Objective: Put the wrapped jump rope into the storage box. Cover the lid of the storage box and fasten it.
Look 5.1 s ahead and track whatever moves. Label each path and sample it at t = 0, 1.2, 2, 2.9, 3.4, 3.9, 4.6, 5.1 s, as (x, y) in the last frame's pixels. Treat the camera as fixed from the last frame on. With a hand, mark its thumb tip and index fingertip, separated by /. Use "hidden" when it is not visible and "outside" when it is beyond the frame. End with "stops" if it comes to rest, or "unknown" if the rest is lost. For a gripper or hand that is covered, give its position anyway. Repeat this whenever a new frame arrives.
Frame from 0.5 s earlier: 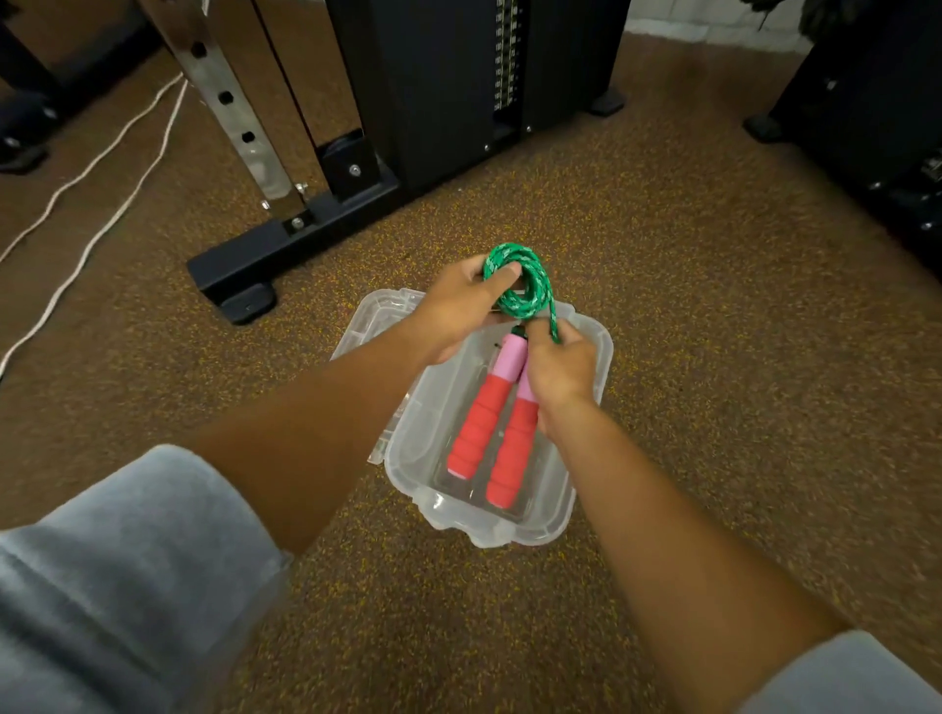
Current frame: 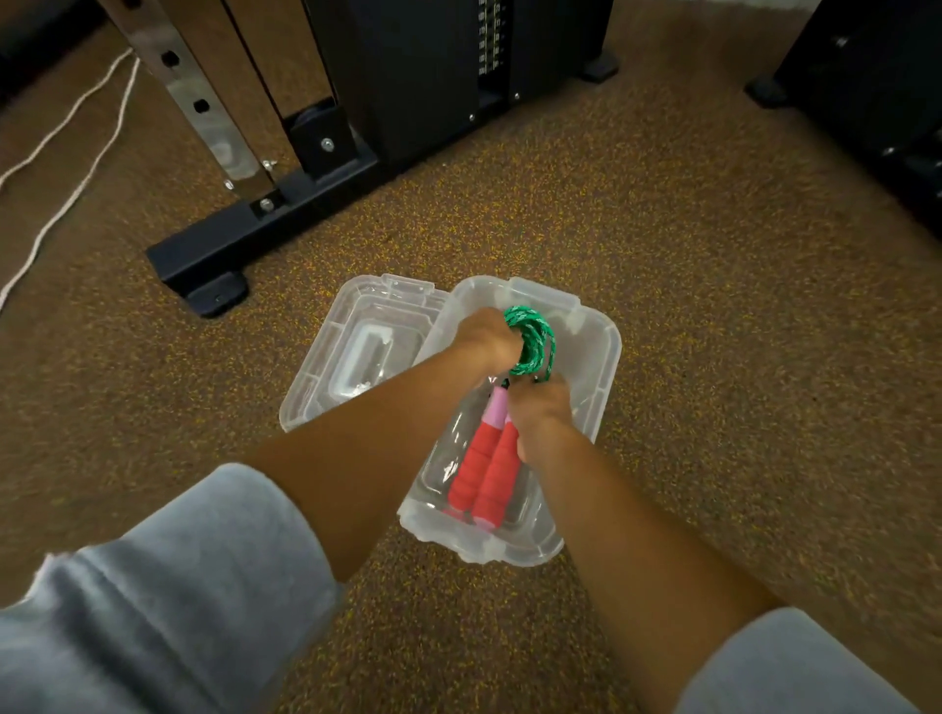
clear plastic lid with white handle: (364, 353) (364, 353) (319, 376) (268, 360) (338, 364) (463, 418) (490, 426) (498, 429)
left hand: (513, 335)/(506, 339) (510, 352)/(515, 359) (343, 413)/(287, 428) (278, 458)/(261, 448) (352, 484)/(341, 458) (453, 547)/(472, 505) (480, 576)/(485, 518) (496, 371)/(504, 339)
right hand: (513, 376)/(523, 376) (522, 366)/(528, 361) (385, 301)/(379, 289) (359, 218)/(369, 267) (458, 245)/(464, 248) (583, 312)/(584, 301) (593, 323)/(596, 310) (579, 311)/(589, 294)

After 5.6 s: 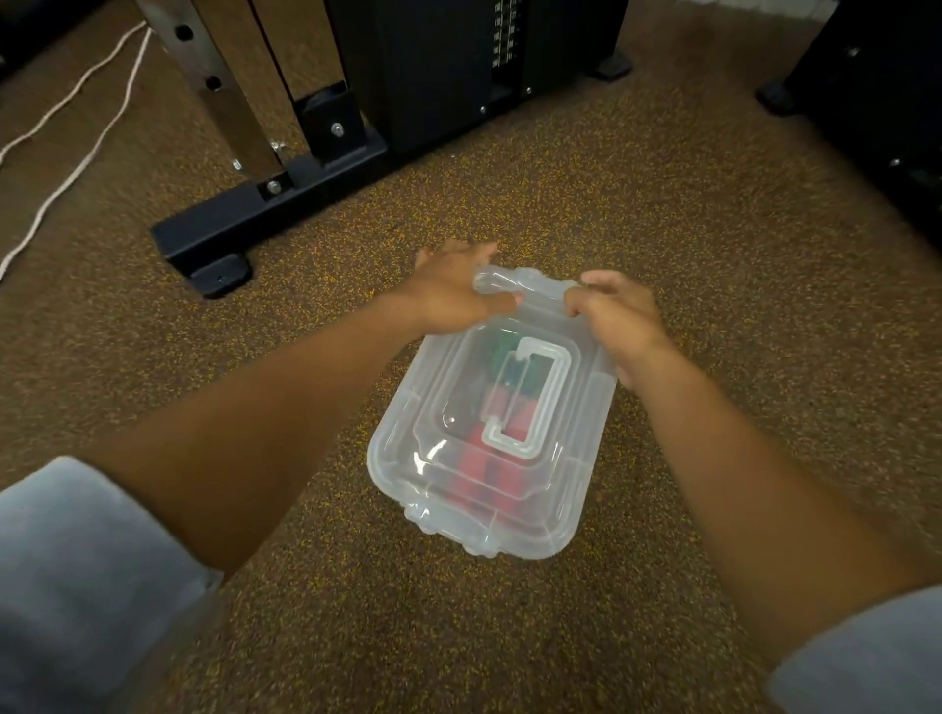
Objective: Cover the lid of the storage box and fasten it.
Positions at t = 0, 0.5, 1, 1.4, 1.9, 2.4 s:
left hand: (525, 295)/(495, 238) (540, 304)/(520, 247) (541, 308)/(520, 260) (529, 307)/(510, 261) (455, 515)/(463, 447) (402, 525)/(459, 458)
right hand: (565, 306)/(570, 282) (563, 290)/(577, 281) (569, 295)/(587, 276) (567, 298)/(575, 276) (525, 483)/(530, 436) (517, 546)/(506, 493)

